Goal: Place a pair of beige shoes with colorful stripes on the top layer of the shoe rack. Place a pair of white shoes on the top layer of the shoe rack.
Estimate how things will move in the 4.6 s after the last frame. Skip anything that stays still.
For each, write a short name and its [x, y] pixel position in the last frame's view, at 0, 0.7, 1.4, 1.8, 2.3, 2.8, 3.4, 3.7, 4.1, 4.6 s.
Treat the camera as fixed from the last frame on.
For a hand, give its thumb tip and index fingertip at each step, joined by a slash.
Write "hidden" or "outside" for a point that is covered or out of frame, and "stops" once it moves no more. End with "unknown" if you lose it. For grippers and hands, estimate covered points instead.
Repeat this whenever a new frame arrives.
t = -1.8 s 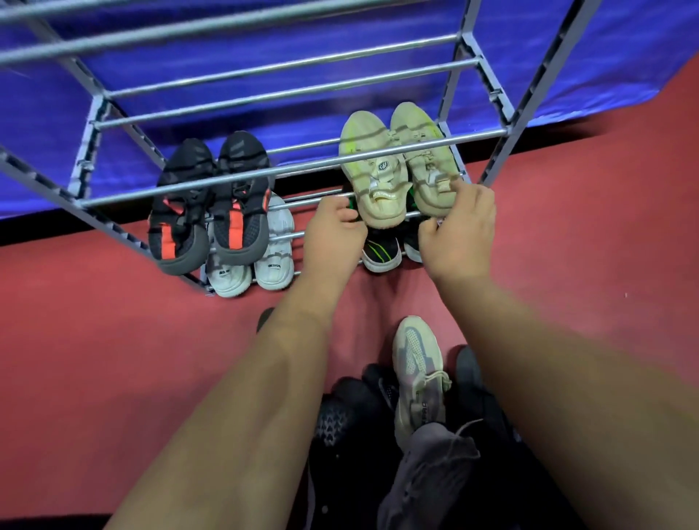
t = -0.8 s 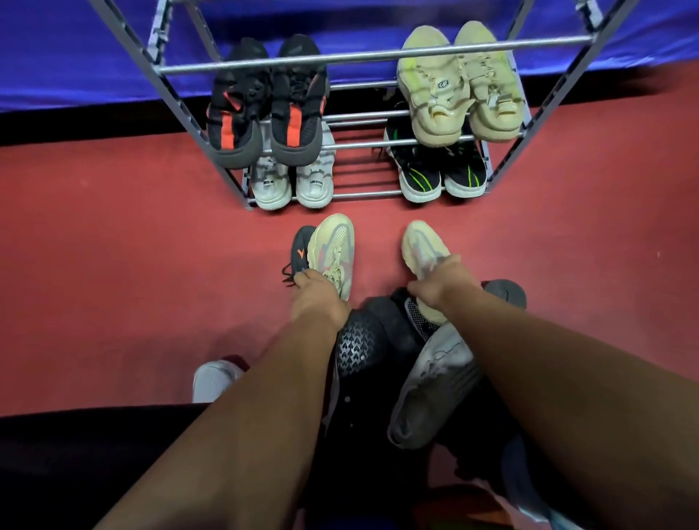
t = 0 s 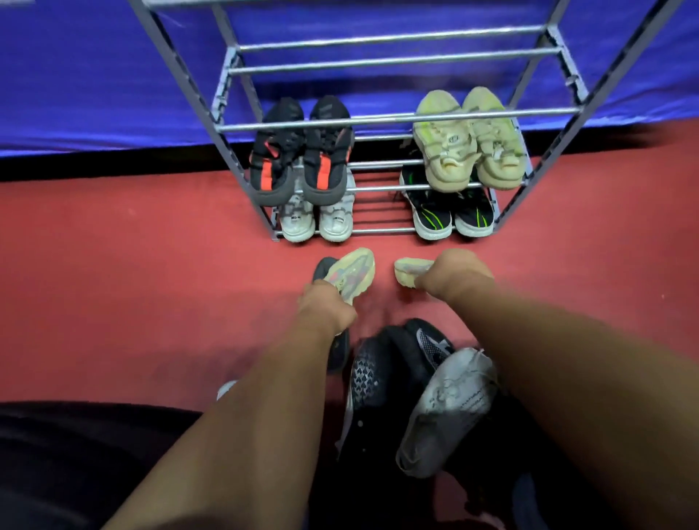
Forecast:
beige sneaker with colorful stripes: [347, 278] [262, 144] [257, 67] [253, 71] [264, 71] [260, 72] [257, 61] [252, 101] stops
beige sneaker with colorful stripes: [417, 273] [383, 123] [329, 38] [331, 42] [329, 70] [322, 72] [319, 96] stops
left hand: [351, 318]/[326, 298] [209, 180]/[179, 181] [276, 96]/[235, 92] [279, 90]/[226, 88] [290, 97]/[232, 85] [269, 122]/[227, 94] [273, 112]/[258, 111] [292, 126]/[268, 139] [384, 277]/[356, 288] [384, 381]/[363, 358]
right hand: [414, 284]/[436, 282] [404, 117]/[463, 121] [325, 56]/[371, 70] [318, 59]/[370, 56] [311, 132]/[344, 94] [299, 113]/[333, 87] [342, 113]/[367, 91] [386, 159]/[406, 170] [418, 277]/[434, 285] [442, 365]/[462, 366]

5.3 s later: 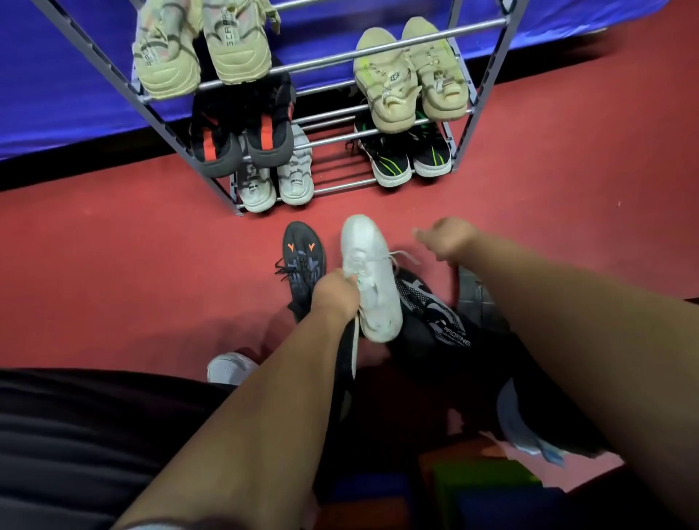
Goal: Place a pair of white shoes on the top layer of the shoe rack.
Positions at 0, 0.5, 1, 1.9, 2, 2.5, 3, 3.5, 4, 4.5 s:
white sneaker with green mark: [371, 278] [357, 283] [310, 263] [302, 269] [302, 269] [302, 269] [302, 269] [302, 269] [302, 269] [300, 227]
white sneaker with green mark: [344, 366] [344, 366] [344, 366] [341, 365] [341, 366] [343, 349] [363, 290] [378, 248] [355, 224] [253, 245]
black sneaker with white patterns: hidden [401, 320] [401, 320] [377, 274] stops
black sneaker with white patterns: [431, 311] [422, 309] [410, 298] [426, 316] stops
left hand: [352, 276]/[352, 282] [328, 277]/[326, 283] [316, 281]/[290, 279] [348, 348]/[334, 344] [349, 355]/[336, 363] [378, 304]/[363, 300] [377, 245]/[355, 254] [330, 256]/[328, 245] [374, 257]/[367, 252] [286, 281]/[293, 279]
right hand: [412, 233]/[433, 249] [439, 317]/[444, 312] [398, 315]/[410, 302] [394, 285]/[396, 279] [392, 296]/[392, 294] [374, 280]/[376, 302] [388, 236]/[376, 248] [390, 265]/[394, 275] [393, 263]/[377, 257] [346, 242]/[345, 216]

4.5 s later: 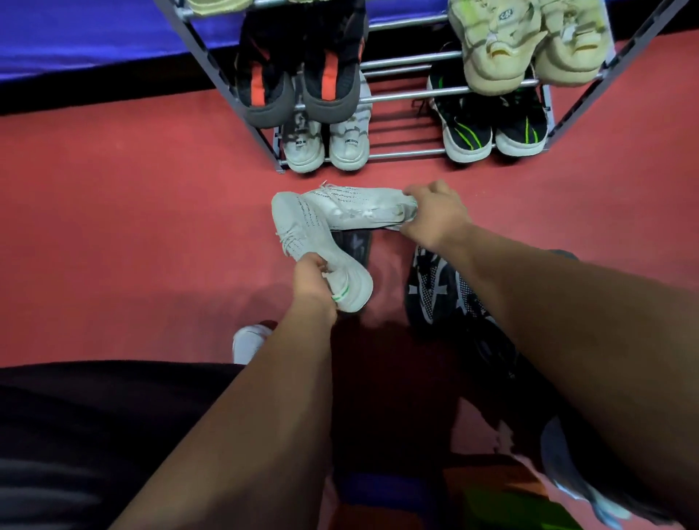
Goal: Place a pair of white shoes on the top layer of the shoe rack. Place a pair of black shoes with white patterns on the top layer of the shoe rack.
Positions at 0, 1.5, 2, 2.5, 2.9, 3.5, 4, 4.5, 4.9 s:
white sneaker with green mark: [360, 208] [516, 137] hidden outside outside outside outside outside outside
white sneaker with green mark: [320, 251] [356, 186] outside outside outside outside outside stops
left hand: [329, 263]/[337, 262] [395, 186]/[370, 204] outside outside outside outside outside [360, 236]/[348, 244] [357, 295]/[348, 279]
right hand: [405, 227]/[407, 194] [540, 140]/[589, 130] outside outside outside outside outside [466, 149]/[473, 122] [462, 290]/[469, 275]

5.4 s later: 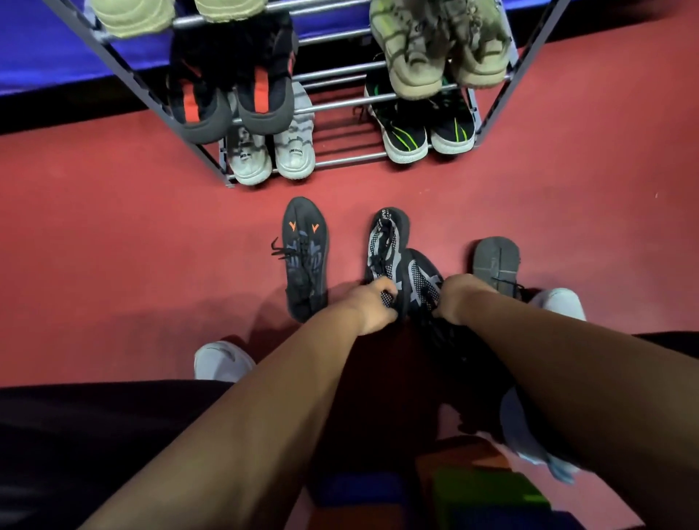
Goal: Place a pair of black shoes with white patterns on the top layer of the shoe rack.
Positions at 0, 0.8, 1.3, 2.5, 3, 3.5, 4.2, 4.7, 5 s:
black sneaker with white patterns: [386, 257] [363, 217] [380, 226] [400, 240] [419, 253] [414, 241] [412, 241] [412, 221] [424, 195]
black sneaker with white patterns: [430, 301] [419, 290] [375, 310] [385, 274] [372, 256] [367, 250] [360, 241] [357, 226] [349, 215]
left hand: [395, 311]/[394, 290] [326, 238]/[326, 222] [323, 246]/[317, 245] [350, 263]/[343, 247] [409, 276]/[367, 281] [374, 287]/[341, 250] [389, 296]/[332, 265] [370, 275]/[340, 256] [323, 255]/[302, 258]
right hand: [439, 303]/[450, 300] [431, 290]/[429, 294] [415, 260]/[406, 267] [441, 272]/[442, 270] [420, 313]/[448, 274] [429, 289]/[448, 258] [420, 293]/[451, 240] [420, 253]/[444, 220] [462, 194]/[484, 190]

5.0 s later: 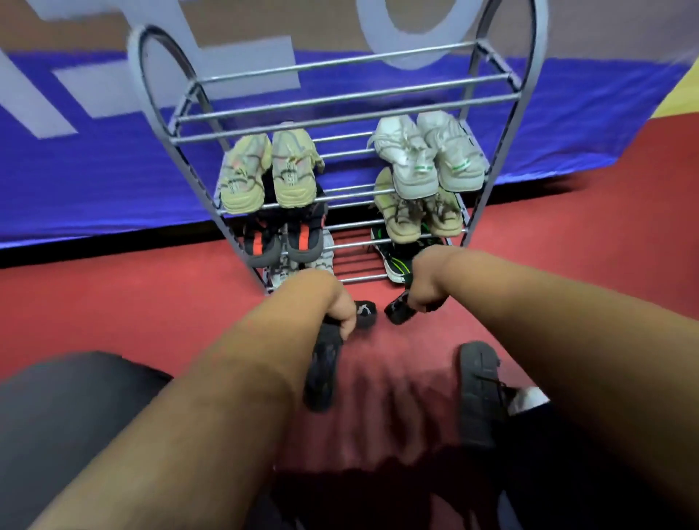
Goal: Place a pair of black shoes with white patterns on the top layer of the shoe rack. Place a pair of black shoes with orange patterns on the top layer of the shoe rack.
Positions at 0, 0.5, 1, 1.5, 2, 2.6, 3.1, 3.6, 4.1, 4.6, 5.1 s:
black sneaker with white patterns: [406, 305] [338, 146] [321, 89] [295, 70] [292, 92] [274, 100] stops
black sneaker with white patterns: [358, 315] [232, 169] [191, 72] [202, 64] [213, 88] [209, 97] [209, 102] [208, 110] stops
black sneaker with orange marks: [322, 366] [322, 366] [322, 366] [322, 366] [322, 366] [322, 366] [322, 366] [322, 366] [322, 351] [323, 351] [329, 349]
black sneaker with orange marks: [479, 393] [479, 393] hidden hidden hidden hidden hidden hidden [471, 379] [442, 377] [402, 381]
left hand: [340, 342]/[326, 344] [225, 211]/[201, 212] [210, 132]/[191, 121] [235, 109]/[211, 93] [233, 107]/[197, 92] [225, 127]/[174, 99] [222, 134]/[178, 112] [299, 263]/[286, 272] [338, 395]/[304, 382] [345, 406]/[311, 392] [349, 396]/[325, 383]
right hand: [426, 305]/[439, 302] [331, 145]/[357, 129] [320, 93]/[334, 88] [286, 83]/[290, 64] [270, 117]/[292, 89] [239, 122]/[273, 79] [269, 125]/[273, 102] [340, 237]/[337, 232] [454, 380]/[476, 375] [425, 382]/[446, 379] [396, 419]/[419, 374]

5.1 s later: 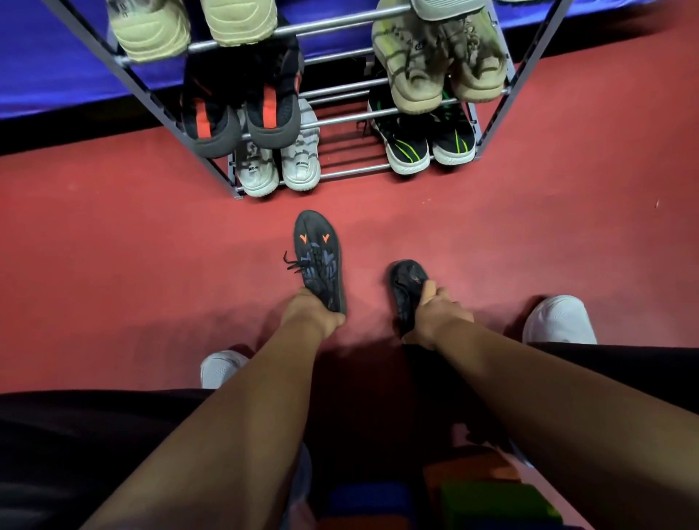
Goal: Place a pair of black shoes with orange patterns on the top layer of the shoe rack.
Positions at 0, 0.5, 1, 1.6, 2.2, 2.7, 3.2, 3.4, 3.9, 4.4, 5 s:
black sneaker with orange marks: [319, 262] [345, 274] [340, 282] [337, 278] [336, 270] [334, 261] [352, 231] [388, 203] outside hidden hidden
black sneaker with orange marks: [410, 297] [399, 297] [375, 259] [285, 259] [286, 259] [287, 255] [288, 243] [323, 199] hidden hidden outside
left hand: [346, 315]/[318, 300] [347, 295]/[337, 252] [353, 280]/[343, 250] [307, 293]/[284, 316] [311, 313]/[275, 301] [316, 303]/[265, 292] [316, 267]/[269, 264] [353, 224]/[320, 227] unknown
right hand: [401, 338]/[429, 286] [413, 317]/[408, 291] [398, 266]/[395, 232] [353, 312]/[363, 285] [324, 322]/[352, 265] [317, 322]/[348, 261] [352, 255]/[386, 226] [379, 207]/[415, 198] outside unknown

